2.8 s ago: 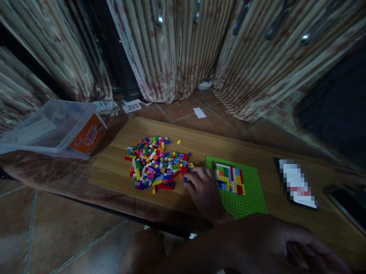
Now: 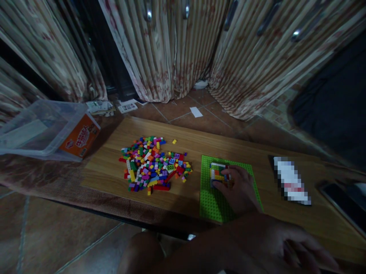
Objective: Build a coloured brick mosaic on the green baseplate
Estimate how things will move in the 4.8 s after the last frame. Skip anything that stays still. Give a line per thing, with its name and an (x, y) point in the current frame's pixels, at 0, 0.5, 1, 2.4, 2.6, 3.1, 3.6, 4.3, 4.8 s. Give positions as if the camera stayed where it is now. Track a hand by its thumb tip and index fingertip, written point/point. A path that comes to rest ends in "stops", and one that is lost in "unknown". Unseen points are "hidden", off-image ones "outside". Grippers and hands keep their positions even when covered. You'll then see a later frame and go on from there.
small pale brick: hidden hidden hidden (187, 170) (191, 170) (220, 175) (212, 176) (214, 173) (215, 171)
right hand: (215, 180)/(221, 174) (218, 176)/(220, 174) (218, 179)/(221, 174) (188, 170)/(186, 171) (196, 170)/(192, 170) (222, 176)/(218, 175) (215, 177)/(212, 179) (216, 177)/(213, 176) (216, 174)/(214, 176)

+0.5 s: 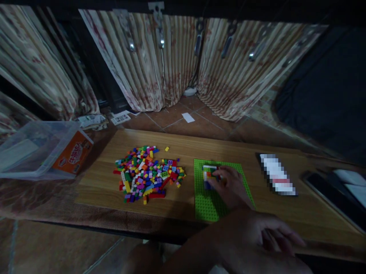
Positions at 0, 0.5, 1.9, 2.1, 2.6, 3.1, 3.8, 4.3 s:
small pale brick: hidden hidden (181, 176) (185, 176) (212, 178) (205, 179) (206, 176) (207, 174)
left hand: outside/(315, 252) outside/(317, 249) outside/(313, 245) outside/(313, 246) outside/(318, 253) outside/(316, 250) outside/(308, 243) outside/(309, 246)
right hand: (211, 179)/(213, 176) (211, 182)/(214, 177) (181, 175)/(180, 177) (189, 175)/(185, 176) (214, 178)/(210, 178) (207, 180)/(205, 182) (209, 180)/(206, 179) (209, 177)/(207, 179)

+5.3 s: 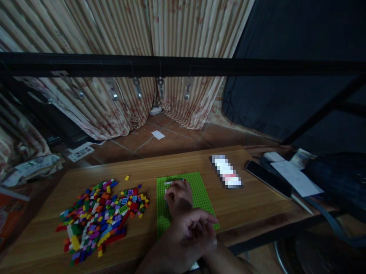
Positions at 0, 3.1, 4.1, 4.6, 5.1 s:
small yellow brick: hidden hidden (149, 197) (164, 204) (165, 202)
left hand: (221, 242)/(220, 225) (137, 196)/(140, 198) (147, 199)/(150, 201) (160, 208)/(166, 210) (164, 204)/(166, 207)
right hand: (169, 195)/(165, 197) (165, 199)/(165, 198) (174, 188)/(171, 190) (178, 185)/(175, 188) (178, 187)/(175, 189)

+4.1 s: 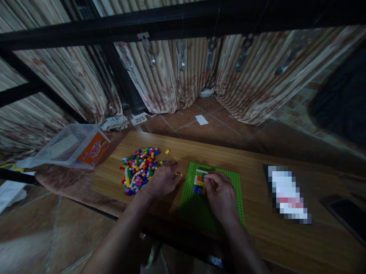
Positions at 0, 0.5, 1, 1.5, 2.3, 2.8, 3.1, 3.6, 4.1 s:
small yellow brick: (181, 175) (193, 187) stops
left hand: (180, 176)/(181, 178) (189, 189)/(193, 193) (193, 188)/(194, 191) (192, 187)/(197, 190) stops

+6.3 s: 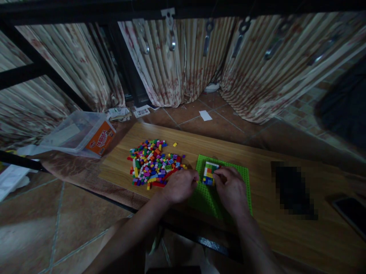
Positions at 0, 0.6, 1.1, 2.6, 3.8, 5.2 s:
left hand: (194, 183)/(197, 186) (196, 183)/(199, 186) (196, 184)/(199, 187) (201, 185)/(204, 182) (201, 180)/(205, 181) (249, 198)/(256, 199)
right hand: (216, 174)/(214, 174) (218, 173)/(215, 175) (217, 173)/(214, 175) (217, 173)/(214, 176) (217, 173)/(214, 176) (194, 175)/(192, 173)

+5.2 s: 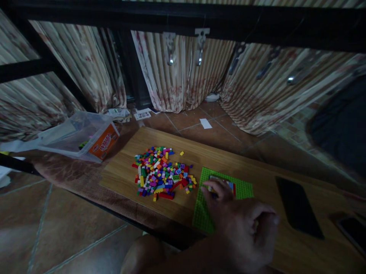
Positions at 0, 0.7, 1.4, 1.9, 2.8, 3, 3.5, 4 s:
long red brick: hidden (205, 177) (216, 177) (215, 177) (215, 177) (215, 178) (214, 178) (211, 179)
left hand: (275, 220)/(281, 222) (275, 227)/(284, 236) (277, 229)/(285, 234) (274, 228)/(283, 233) (273, 232)/(281, 232) (276, 235)/(285, 232) (283, 240)/(292, 238) (284, 245)/(291, 235)
right hand: (205, 188)/(202, 185) (203, 179)/(201, 176) (216, 179)/(212, 175) (214, 179)/(211, 176) (214, 180)/(211, 176) (213, 180)/(212, 175) (196, 186)/(194, 184) (184, 193)/(181, 192)

